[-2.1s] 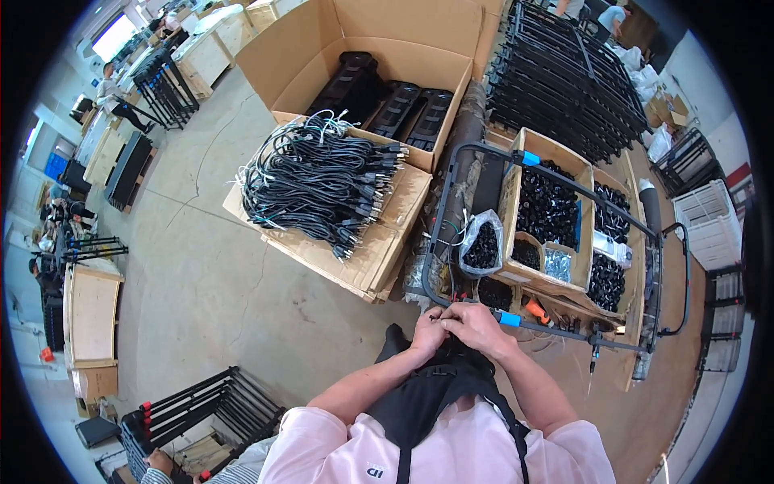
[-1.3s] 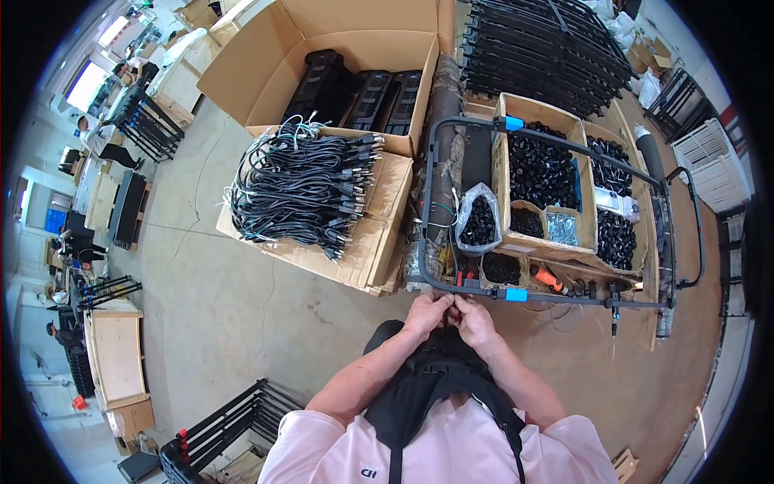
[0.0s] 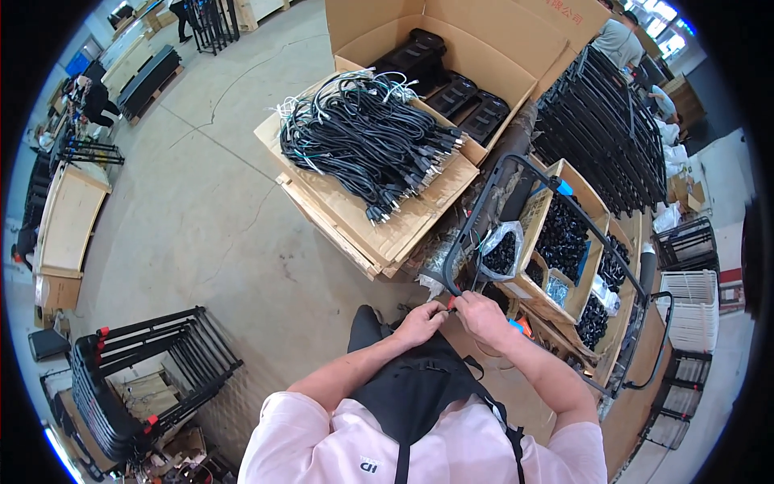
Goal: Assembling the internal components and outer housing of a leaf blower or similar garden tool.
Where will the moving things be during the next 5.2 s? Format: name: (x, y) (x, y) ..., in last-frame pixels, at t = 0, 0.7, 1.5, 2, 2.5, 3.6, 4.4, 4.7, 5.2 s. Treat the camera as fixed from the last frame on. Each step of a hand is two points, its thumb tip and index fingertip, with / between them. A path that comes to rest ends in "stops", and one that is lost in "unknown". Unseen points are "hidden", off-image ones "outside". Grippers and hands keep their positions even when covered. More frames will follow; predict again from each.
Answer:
black power cord: (449, 311) (442, 311) (436, 312) (435, 318) (438, 312) (462, 248) (478, 268) stops
red-handled pliers: (466, 290) (466, 290) (466, 290) (450, 317) (447, 341) (455, 343) (450, 335) stops
left hand: (444, 315)/(444, 314) (440, 314)/(440, 319) (434, 316)/(433, 319) (432, 323)/(434, 327) (437, 319)/(437, 324) (461, 269)/(448, 263) (476, 280)/(461, 273) stops
right hand: (461, 315)/(461, 309) (452, 313)/(450, 308) (442, 320)/(457, 311) (433, 327)/(435, 330) (433, 360)/(449, 340) (438, 357)/(459, 331) (428, 348)/(457, 324) stops

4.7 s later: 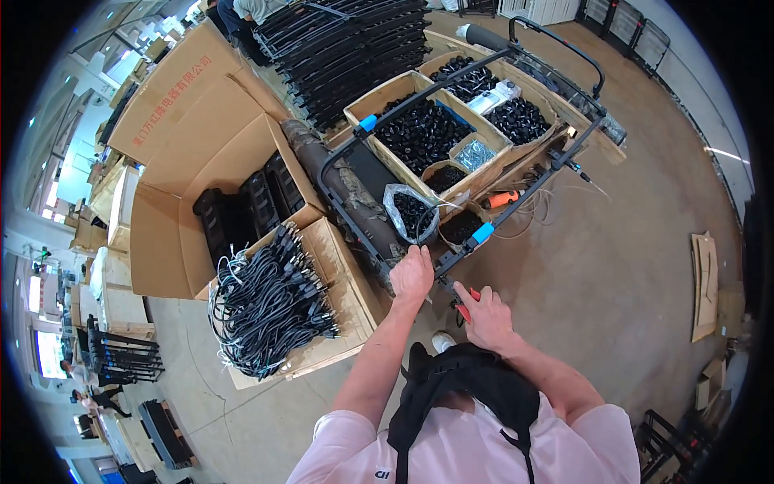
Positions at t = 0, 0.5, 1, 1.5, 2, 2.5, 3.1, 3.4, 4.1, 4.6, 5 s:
black power cord: (420, 242) (421, 243) (417, 241) (416, 240) (413, 215) (413, 215) (413, 215) (413, 215) hidden hidden hidden
red-handled pliers: (462, 301) (461, 301) (464, 297) (490, 284) (445, 287) (440, 283) (457, 278) (457, 278) hidden hidden hidden
black vented plastic cover: (213, 221) (213, 221) (213, 221) (213, 221) (213, 221) (213, 221) (218, 227) (214, 231) (316, 193) (372, 218) (373, 223)
left hand: (425, 249)/(418, 259) (426, 249)/(420, 258) (424, 248)/(418, 257) (421, 248)/(415, 259) (407, 258)/(388, 243) (327, 239)/(318, 234) (233, 241)/(223, 246) (224, 237)/(218, 238) (308, 226)/(308, 228) (388, 262)/(366, 262) (390, 271)/(367, 266)
right hand: (471, 319)/(460, 286) (470, 318)/(461, 284) (471, 318)/(457, 289) (493, 302)/(486, 293) (438, 293)/(437, 291) (436, 287)/(434, 291) (489, 287)/(490, 284) (533, 286)/(533, 285) (386, 206)/(382, 198) (408, 235)/(410, 236) (408, 242)/(406, 240)

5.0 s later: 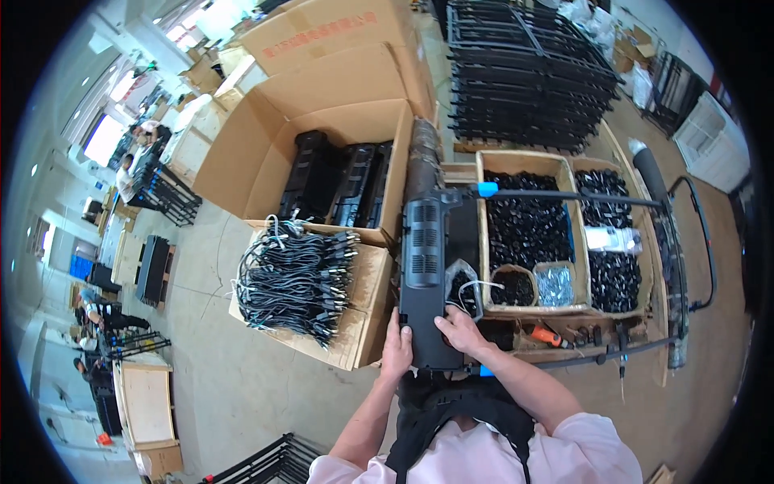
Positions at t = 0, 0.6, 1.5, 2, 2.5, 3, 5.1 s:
orange pneumatic screwdriver: (547, 336) (547, 336) (555, 339) (567, 365) (582, 402) (594, 348) (427, 248)
handful of black screws: hidden hidden (488, 339) (488, 339) (496, 337) (501, 321) (448, 307)
left hand: (407, 329)/(394, 309) (493, 342)/(500, 336) (486, 340)/(487, 338) (494, 335)/(490, 340) (509, 333)/(508, 341) (499, 304)/(509, 306) (438, 294)/(452, 294)
right hand: (439, 319)/(441, 312) (528, 395)/(520, 398) (538, 331)/(535, 336) (559, 362)/(562, 356) (567, 398)/(585, 381) (572, 353)/(590, 323) (407, 266)/(407, 239)

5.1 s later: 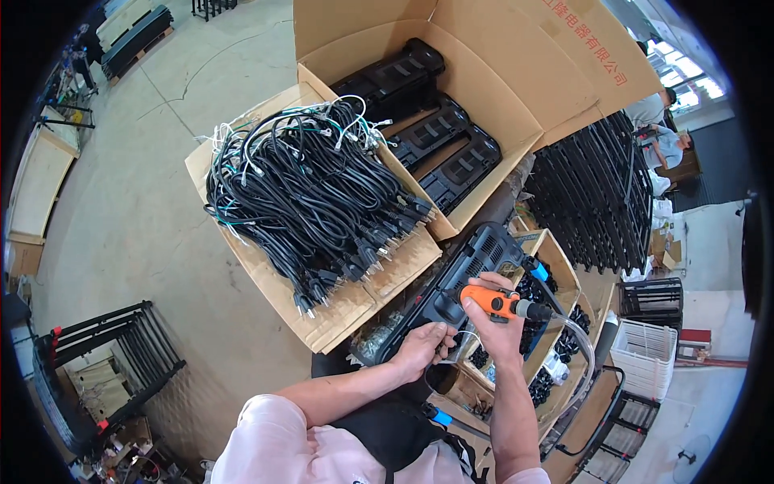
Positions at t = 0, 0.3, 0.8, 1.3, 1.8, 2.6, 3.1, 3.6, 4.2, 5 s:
black vented plastic cover: (457, 284) (457, 284) (457, 284) (457, 284) (457, 284) (457, 284) (457, 284) (440, 303) (440, 305) (441, 313)
orange pneumatic screwdriver: (492, 301) (482, 305) (480, 306) (513, 367) (504, 438) (469, 457) (474, 446) (462, 441) (446, 432) (451, 440)
handful of black screws: (443, 344) (440, 345) (441, 345) (440, 362) (428, 402) (411, 424) hidden hidden hidden (389, 409)
left hand: (442, 326)/(453, 335) (440, 328)/(452, 335) (444, 330)/(456, 332) (448, 347)/(460, 350) (435, 382)/(437, 395) (419, 404)/(426, 411) (404, 392)/(412, 389) (421, 380)/(419, 373) (419, 372)/(414, 370) (395, 392)/(402, 398)
right hand: (467, 303)/(483, 278) (458, 306)/(471, 280) (457, 309)/(466, 288) (491, 367)/(514, 339) (488, 438)/(510, 418) (451, 457)/(471, 440) (454, 444)/(478, 426) (444, 439)/(464, 421) (429, 432)/(442, 418) (430, 441)/(444, 420)

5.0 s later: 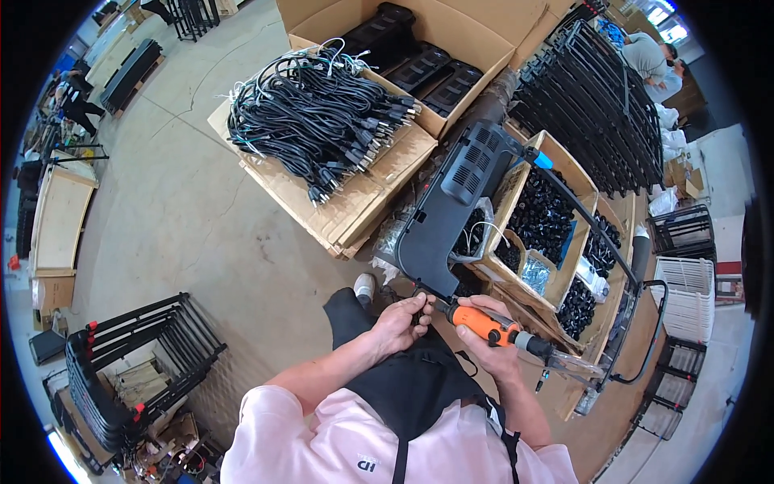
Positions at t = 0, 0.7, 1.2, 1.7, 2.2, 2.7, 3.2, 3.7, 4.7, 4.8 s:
orange pneumatic screwdriver: (485, 325) (476, 318) (454, 301) (447, 297) (483, 286) (483, 273) (478, 261) (451, 243) (467, 239) (478, 237)
handful of black screws: (418, 316) (420, 310) (417, 316) (417, 312) (414, 301) (413, 272) (422, 274) (420, 283) (402, 263) (408, 253)
left hand: (422, 294)/(431, 301) (420, 284)/(435, 292) (417, 296)/(433, 303) (418, 295)/(429, 306) (414, 280)/(423, 288) (415, 248)/(423, 256) (419, 249)/(436, 259) (425, 265)/(431, 278) (408, 238)/(416, 251) (412, 227)/(423, 239)
right hand: (462, 330)/(473, 301) (452, 321)/(463, 291) (434, 304)/(437, 283) (428, 302)/(432, 280) (456, 291)/(468, 258) (457, 278)/(472, 245) (451, 263)/(466, 233) (424, 248)/(434, 219) (438, 245)/(453, 213) (452, 244)/(470, 211)

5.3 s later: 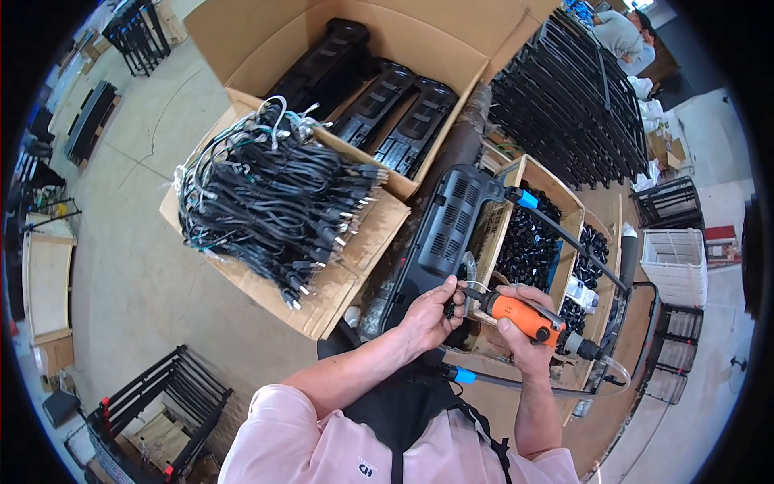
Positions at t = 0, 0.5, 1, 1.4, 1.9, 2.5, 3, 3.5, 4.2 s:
orange pneumatic screwdriver: (526, 319) (569, 217) (549, 185) (541, 186) (538, 183) (548, 185) (529, 162) stops
handful of black screws: (450, 307) (499, 246) (499, 253) (495, 234) (498, 223) (488, 206) (499, 222) (493, 231) (483, 224)
left hand: (452, 277)/(463, 286) (493, 225)/(507, 232) (501, 236)/(509, 240) (493, 214)/(502, 217) (493, 200)/(502, 205) (479, 185)/(488, 187) (493, 203)/(505, 205) (491, 210)/(500, 212) (477, 198)/(486, 206)
right hand: (500, 324)/(520, 290) (549, 218)/(559, 193) (533, 189)/(538, 169) (526, 190)/(528, 177) (522, 187)/(526, 171) (531, 190)/(534, 165) (510, 168)/(515, 146) (502, 166)/(504, 153) (504, 163)/(509, 142)

